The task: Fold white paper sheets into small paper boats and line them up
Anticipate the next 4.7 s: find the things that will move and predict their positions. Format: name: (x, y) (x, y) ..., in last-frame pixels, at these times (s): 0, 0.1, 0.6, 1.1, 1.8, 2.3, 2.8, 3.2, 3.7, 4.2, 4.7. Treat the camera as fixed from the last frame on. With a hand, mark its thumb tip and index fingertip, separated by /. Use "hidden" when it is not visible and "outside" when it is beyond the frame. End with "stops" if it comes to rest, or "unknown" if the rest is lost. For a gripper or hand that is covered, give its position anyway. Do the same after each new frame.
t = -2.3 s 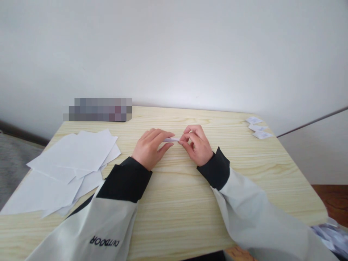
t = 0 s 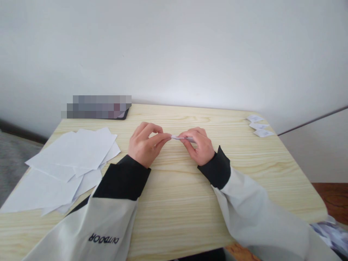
left hand: (170, 137)/(171, 136) (169, 136)/(170, 137) (167, 135)/(170, 137) (169, 135)/(168, 135) (171, 138)/(172, 139) (174, 141)/(173, 143) (172, 141)/(170, 144) (169, 139)/(169, 140) (169, 141)/(170, 134) (162, 138)/(168, 135) (166, 139)/(172, 139)
right hand: (182, 139)/(179, 140) (182, 138)/(179, 140) (182, 139)/(178, 140) (182, 139)/(179, 139) (180, 140)/(179, 142) (179, 140)/(180, 141) (177, 141)/(179, 143) (178, 140)/(179, 136) (180, 139)/(179, 141) (184, 136)/(187, 135) (184, 137)/(181, 140)

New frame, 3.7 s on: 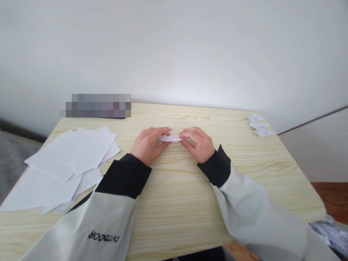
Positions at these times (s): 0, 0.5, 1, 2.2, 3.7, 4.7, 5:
folded white paper: (173, 138) (172, 135) (171, 138) (168, 141) (166, 142) (166, 143) (170, 140)
left hand: (168, 140)/(170, 133) (162, 137)/(168, 134) (166, 138)/(172, 138) (177, 143)/(176, 142) (178, 142)/(177, 143) (178, 142)/(177, 144) (178, 141)/(175, 139)
right hand: (180, 138)/(179, 140) (184, 135)/(187, 134) (184, 136)/(181, 139) (182, 139)/(181, 140) (186, 140)/(182, 149) (182, 145)/(180, 150) (187, 141)/(185, 145)

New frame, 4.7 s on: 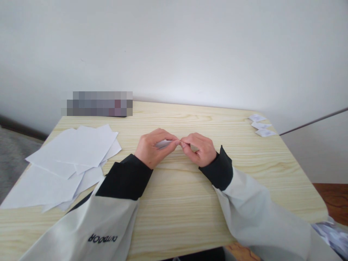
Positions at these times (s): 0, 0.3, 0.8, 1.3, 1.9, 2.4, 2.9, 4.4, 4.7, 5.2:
folded white paper: (168, 143) (172, 139) (180, 129) (181, 124) (179, 127) (180, 126) (182, 126) (169, 145) (170, 149) (167, 143)
left hand: (180, 142)/(179, 144) (179, 140)/(177, 138) (178, 140)/(171, 127) (171, 132)/(167, 129) (168, 133)/(162, 132) (167, 130)/(166, 131) (172, 134)/(169, 132) (178, 144)/(176, 144) stops
right hand: (184, 145)/(182, 149) (189, 140)/(187, 144) (197, 131)/(196, 140) (196, 127)/(194, 130) (194, 130)/(193, 128) (195, 127)/(194, 126) (197, 126)/(196, 125) (186, 139)/(186, 135) (186, 141)/(184, 139) (184, 143)/(183, 143)

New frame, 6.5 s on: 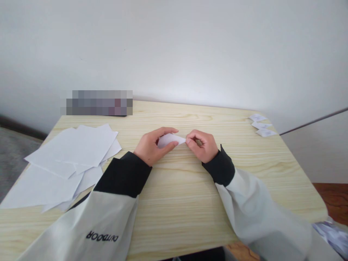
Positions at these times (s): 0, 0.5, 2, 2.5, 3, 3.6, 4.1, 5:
folded white paper: (171, 139) (176, 138) (180, 136) (180, 135) (180, 135) (182, 138) (180, 138) (174, 142)
left hand: (178, 143)/(177, 134) (178, 145)/(178, 132) (179, 144)/(179, 132) (179, 143)/(178, 133) (179, 143)/(177, 133) (179, 144)/(179, 133) (171, 145)/(179, 131) (172, 139)/(174, 135)
right hand: (188, 140)/(188, 146) (193, 135)/(193, 141) (185, 141)/(187, 143) (185, 140)/(184, 141) (184, 141)/(185, 142) (183, 141)/(181, 136) (183, 140)/(182, 135) (181, 140)/(178, 137)

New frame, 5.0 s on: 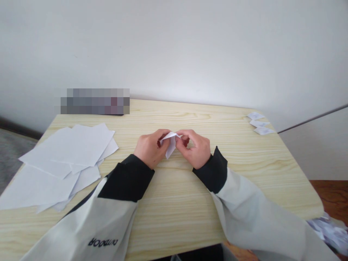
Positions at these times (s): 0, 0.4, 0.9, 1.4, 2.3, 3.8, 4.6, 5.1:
left hand: (169, 138)/(171, 134) (170, 138)/(172, 133) (176, 140)/(175, 132) (174, 142)/(176, 132) (173, 140)/(172, 131) (172, 138)/(173, 130) (173, 136)/(171, 132) (172, 134)/(171, 131)

